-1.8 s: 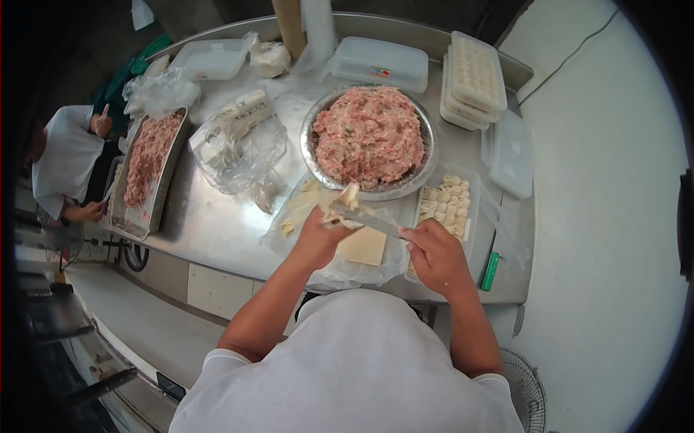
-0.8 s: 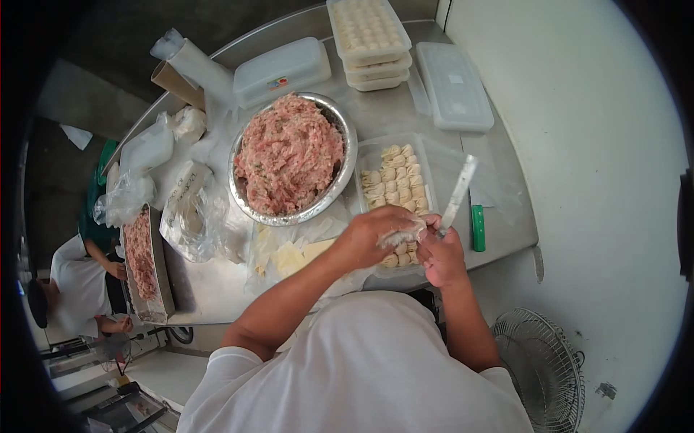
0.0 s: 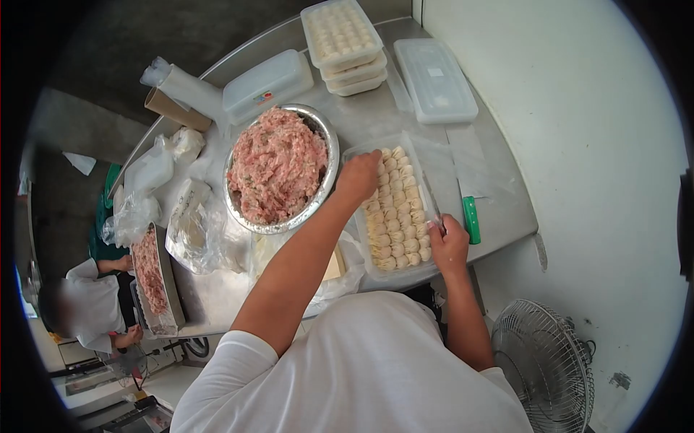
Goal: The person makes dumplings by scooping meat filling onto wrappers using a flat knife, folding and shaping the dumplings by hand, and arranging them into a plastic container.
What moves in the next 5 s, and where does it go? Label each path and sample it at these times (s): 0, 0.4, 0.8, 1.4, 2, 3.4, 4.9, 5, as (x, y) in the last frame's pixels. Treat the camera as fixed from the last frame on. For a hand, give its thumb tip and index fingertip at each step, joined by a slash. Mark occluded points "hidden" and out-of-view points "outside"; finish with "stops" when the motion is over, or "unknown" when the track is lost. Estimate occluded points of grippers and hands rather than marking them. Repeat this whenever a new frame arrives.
flat metal spreading knife: (435, 208) (435, 198) (307, 203) (293, 198) (287, 240) (280, 264) (436, 193) (435, 203)
dumpling wrapper with filling: (332, 263) (330, 259) (328, 255) (304, 254) (291, 246) (280, 258) (375, 157) (376, 158)
left hand: (366, 168)/(372, 156) (370, 189)/(377, 174) (328, 280)/(328, 267) (299, 263)/(296, 247) (257, 247)/(268, 233) (270, 263)/(266, 250) (371, 160)/(376, 144) (370, 162)/(374, 149)
right hand: (431, 220)/(438, 217) (433, 219)/(440, 210) (341, 201)/(328, 195) (314, 187)/(307, 186) (314, 225)/(304, 224) (325, 259)/(305, 252) (427, 215)/(436, 208) (427, 215)/(436, 208)

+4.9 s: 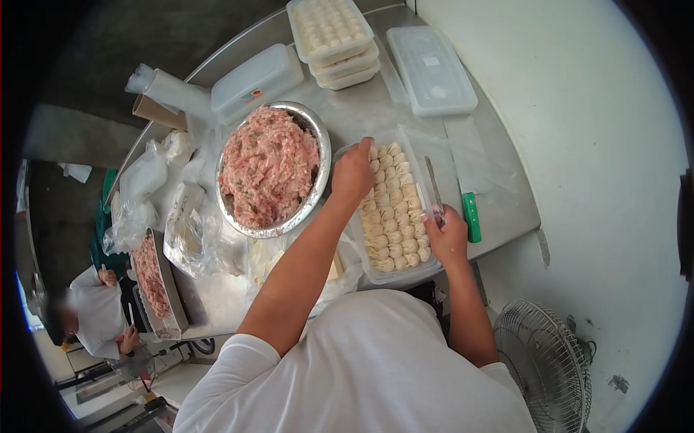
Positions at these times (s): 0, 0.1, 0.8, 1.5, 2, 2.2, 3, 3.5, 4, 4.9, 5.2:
flat metal spreading knife: (434, 191) (433, 201) (364, 206) (282, 214) (288, 215) (282, 253) (284, 270) (381, 222) (415, 220) (434, 192) (451, 189)
dumpling wrapper with filling: (334, 265) (334, 265) (334, 265) (329, 251) (277, 254) (281, 254) (274, 255) (322, 233) (383, 230) (372, 160) hidden
left hand: (365, 158)/(370, 140) (364, 160)/(368, 146) (328, 267)/(324, 246) (324, 275)/(325, 264) (242, 259)/(254, 245) (243, 257)/(252, 247) (278, 268)/(265, 244) (327, 232)/(332, 228) (373, 240)/(383, 222) (362, 169)/(367, 157) (358, 220)/(362, 194)
right hand: (425, 214)/(435, 205) (425, 214)/(434, 206) (392, 210)/(384, 193) (301, 197)/(300, 199) (307, 207)/(297, 205) (309, 247)/(296, 246) (326, 277)/(310, 268) (369, 262)/(371, 255) (392, 230)/(393, 221) (422, 204)/(434, 198) (425, 204)/(436, 187)

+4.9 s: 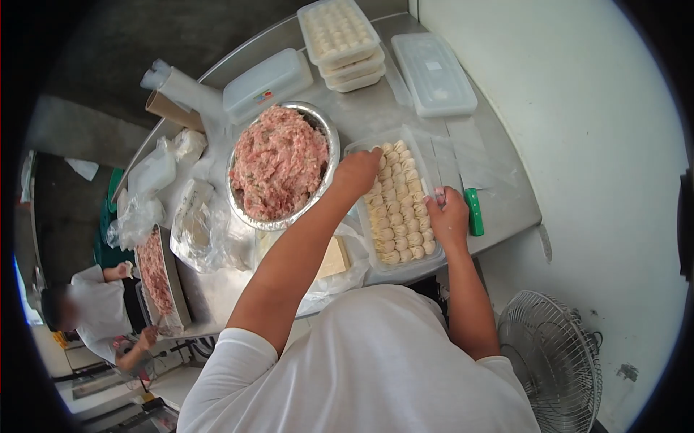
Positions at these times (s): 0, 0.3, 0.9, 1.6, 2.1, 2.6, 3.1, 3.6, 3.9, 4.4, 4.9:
flat metal spreading knife: (438, 186) (451, 183) (290, 203) (295, 213) (289, 247) (289, 252) (306, 256) (388, 199) (429, 214) (436, 186) (436, 193)
dumpling wrapper with filling: (331, 258) (331, 258) (326, 251) (326, 255) (283, 250) (279, 244) (299, 247) (359, 227) (391, 229) (370, 150) (370, 152)
left hand: (369, 165)/(374, 154) (365, 212)/(370, 186) (330, 270)/(331, 263) (320, 255)/(317, 247) (248, 249)/(261, 236) (247, 239)/(260, 228) (302, 254)/(288, 230) (349, 215)/(371, 217) (389, 234)/(398, 212) (362, 156)/(367, 147) (365, 152)/(366, 149)
right hand: (427, 197)/(438, 192) (429, 197)/(440, 181) (313, 185)/(307, 187) (324, 200)/(317, 197) (328, 241)/(314, 236) (331, 250)/(319, 244) (350, 255)/(337, 248) (360, 243)/(362, 238) (409, 215)/(405, 207) (427, 200)/(437, 192) (429, 199)/(438, 200)

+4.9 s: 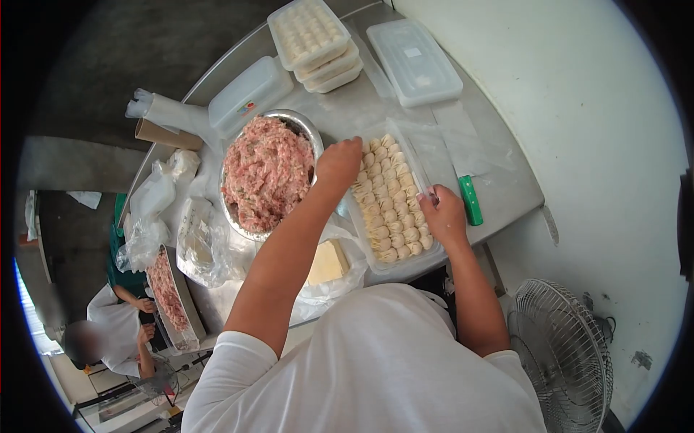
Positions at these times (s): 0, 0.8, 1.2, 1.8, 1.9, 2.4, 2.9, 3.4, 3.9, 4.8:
flat metal spreading knife: (427, 186) (429, 184) (416, 163) (302, 149) (299, 149) (322, 145) stops
open plastic container of dumplings: (390, 199) (386, 199) (379, 186) stops
clear plastic sheet: (452, 144) (452, 144) (452, 144) (452, 144) (452, 144) (445, 137) (384, 220) (388, 205) (380, 180) (389, 188)
left hand: (350, 152)/(351, 148) (363, 264)/(372, 237) (365, 253)/(374, 228) (333, 273)/(334, 252) (332, 272)/(333, 253) (337, 252)/(339, 236) (354, 193)/(352, 177) (350, 184)/(321, 160) (364, 212)/(361, 184) (372, 177)/(367, 149)
right hand: (420, 193)/(430, 192) (417, 188)/(428, 192) (406, 168)/(417, 170) (318, 145)/(318, 147) (311, 150)/(312, 151) (445, 142)/(447, 137) (400, 193)/(402, 199) (396, 155)/(399, 157) (370, 134)/(377, 128) (430, 213)/(436, 199)

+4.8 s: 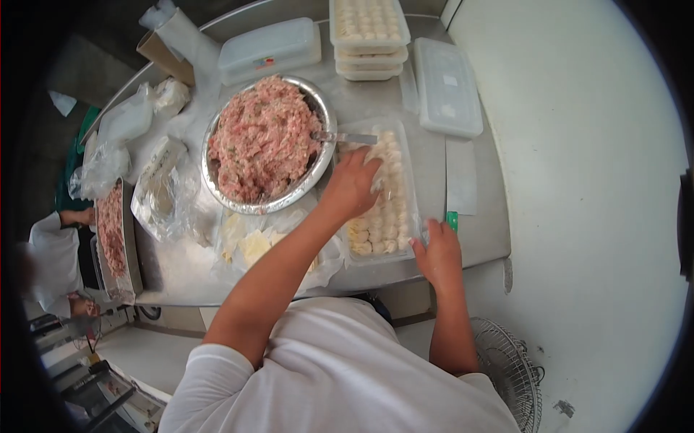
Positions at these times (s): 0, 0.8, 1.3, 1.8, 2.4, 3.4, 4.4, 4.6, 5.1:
clear plastic sheet: (380, 197) (372, 101) stops
clear plastic sheet: (409, 89) (402, 97) (397, 103) (420, 120) (393, 241) (385, 230) (376, 221) (378, 238) (377, 225)
left hand: (374, 185)/(381, 157) (391, 199)/(401, 169) (369, 227)/(380, 204) (380, 184)/(380, 171) (391, 185)/(389, 181) (384, 188)/(378, 162) (347, 234)/(341, 204) (353, 208)/(346, 182) (376, 192)/(387, 162)
right hand: (417, 237)/(427, 226) (486, 113)/(503, 107) (404, 90)/(405, 88) (431, 172)/(434, 168) (435, 189)/(433, 192) (409, 170)/(418, 168) (406, 213)/(406, 188) (409, 222)/(408, 191) (397, 242)/(394, 231)

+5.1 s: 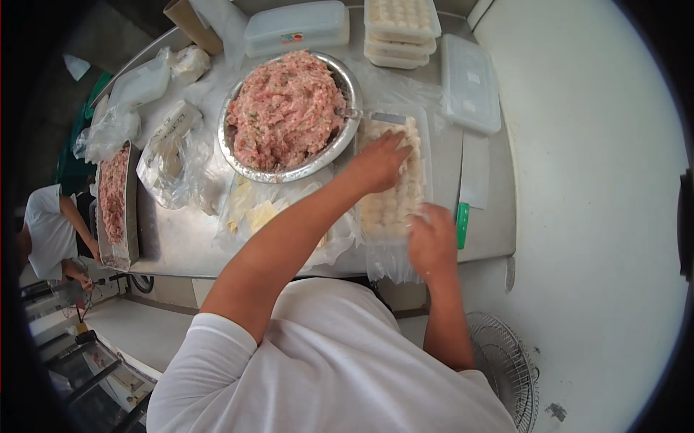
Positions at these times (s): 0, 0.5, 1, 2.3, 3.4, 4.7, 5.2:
flat metal spreading knife: (373, 116) (373, 116) (373, 116) (373, 116) (340, 115) (319, 153) (299, 203)
dumpling wrapper with filling: hidden hidden hidden hidden (308, 220) (284, 209) (270, 204)
clear plastic sheet: (393, 206) (401, 185) (405, 172) (390, 176) (331, 176) stops
left hand: (393, 174)/(407, 146) (395, 129)/(390, 117) (409, 118)/(410, 106) (417, 147)/(414, 118) (310, 243)/(311, 228) (260, 198)/(275, 188) (249, 198)/(262, 186)
right hand: (412, 224)/(410, 211) (378, 273)/(388, 239) (378, 263)/(386, 232) (385, 243)/(379, 232) (365, 121)/(367, 119) (349, 145)/(347, 147) (349, 202)/(333, 195)

